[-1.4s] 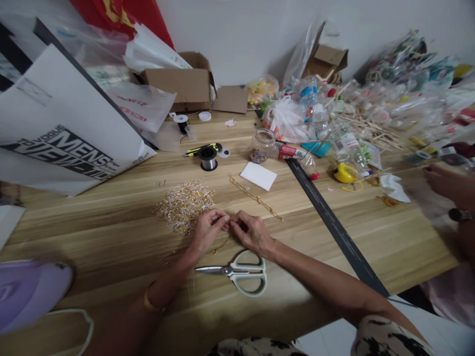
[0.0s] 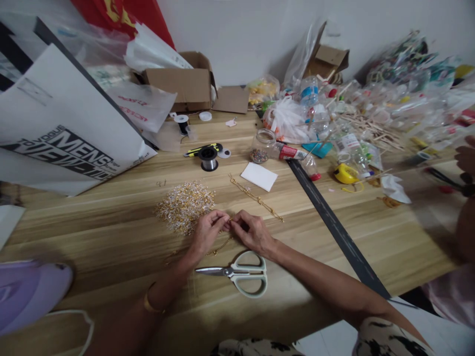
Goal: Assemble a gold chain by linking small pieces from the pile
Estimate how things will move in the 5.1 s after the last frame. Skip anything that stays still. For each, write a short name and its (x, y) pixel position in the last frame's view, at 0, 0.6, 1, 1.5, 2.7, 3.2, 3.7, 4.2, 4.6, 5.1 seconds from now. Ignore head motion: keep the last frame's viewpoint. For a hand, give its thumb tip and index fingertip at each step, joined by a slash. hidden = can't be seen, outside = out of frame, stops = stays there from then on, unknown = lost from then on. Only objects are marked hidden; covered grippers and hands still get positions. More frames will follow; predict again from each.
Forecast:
left hand: (231, 218)/(229, 220) (230, 218)/(228, 220) (228, 214)/(225, 217) (223, 211)/(222, 216) (232, 220)/(230, 220) (231, 217)/(229, 219) (230, 218)/(229, 218) (234, 224)/(231, 216) stops
right hand: (233, 225)/(233, 226) (232, 224)/(231, 221) (232, 225)/(232, 224) (232, 224)/(231, 223) (232, 225)/(233, 221) (232, 225)/(231, 222) (233, 222)/(231, 222) (233, 220)/(233, 223) (235, 216)/(234, 220) (235, 215)/(235, 219)

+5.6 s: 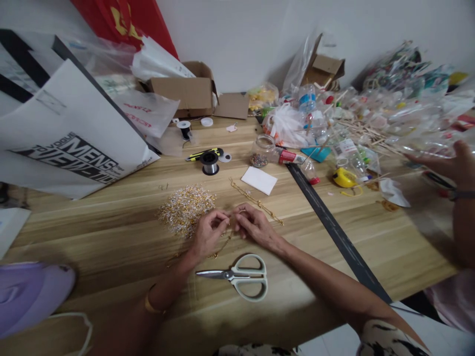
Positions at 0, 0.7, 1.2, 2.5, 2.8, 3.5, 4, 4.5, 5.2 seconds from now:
gold beaded chain: (226, 240) (222, 237) (223, 235) (219, 239) (219, 240) (228, 230) hidden hidden (219, 236)
left hand: (230, 220)/(229, 223) (226, 217)/(225, 218) (226, 214)/(224, 218) (221, 215)/(219, 219) (221, 217)/(219, 222) (229, 234)/(230, 236) (225, 228)/(227, 234) (225, 224)/(226, 228) (223, 224)/(224, 227)
right hand: (237, 216)/(234, 215) (236, 221)/(236, 225) (239, 216)/(235, 215) (236, 219)/(237, 223) (234, 221)/(233, 223) (236, 220)/(234, 223) (236, 218)/(235, 219) (228, 226)/(225, 228) (229, 226)/(222, 225)

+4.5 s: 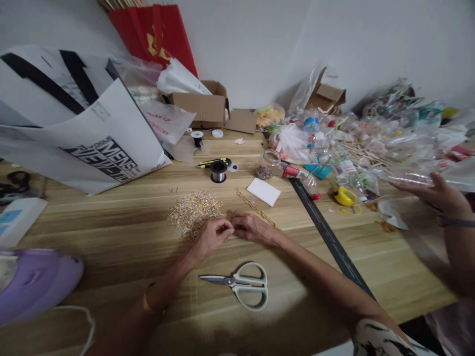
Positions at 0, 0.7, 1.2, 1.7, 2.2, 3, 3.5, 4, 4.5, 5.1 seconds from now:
left hand: (231, 229)/(232, 234) (230, 229)/(231, 232) (228, 226)/(230, 229) (231, 225)/(231, 217) (233, 223)/(232, 224) (238, 222)/(236, 223) (236, 223)/(236, 223) (235, 217)/(234, 219) (238, 218)/(235, 218) (239, 222)/(236, 222)
right hand: (234, 232)/(231, 233) (234, 232)/(228, 231) (238, 231)/(235, 229) (243, 223)/(239, 224) (242, 223)/(240, 225) (242, 222)/(239, 223) (244, 220)/(243, 222) (243, 218)/(244, 219) stops

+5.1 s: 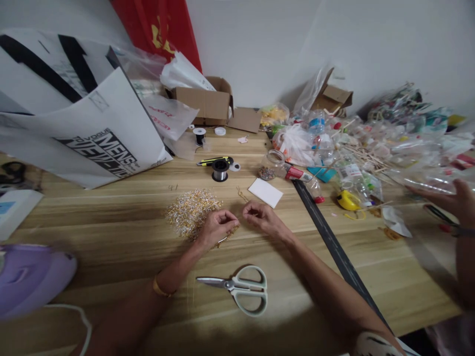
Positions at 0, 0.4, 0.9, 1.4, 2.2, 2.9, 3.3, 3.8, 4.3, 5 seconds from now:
gold beaded chain: (227, 235) (227, 236) (226, 236) (226, 238) (226, 238) (219, 243) stops
left hand: (241, 223)/(237, 223) (239, 223)/(235, 224) (239, 223)/(235, 223) (233, 214)/(234, 213) (238, 221)/(235, 221) (234, 225)/(233, 227) (235, 227)/(235, 229) (240, 224)/(232, 227) (242, 224)/(234, 214) (238, 219)/(236, 217)
right hand: (244, 217)/(245, 218) (247, 221)/(240, 213) (243, 222)/(240, 223) (244, 223)/(242, 225) (244, 224)/(247, 228) (245, 223)/(246, 226) (247, 224)/(248, 226) (245, 227)/(246, 228) (243, 225)/(245, 229) (244, 223)/(243, 224)

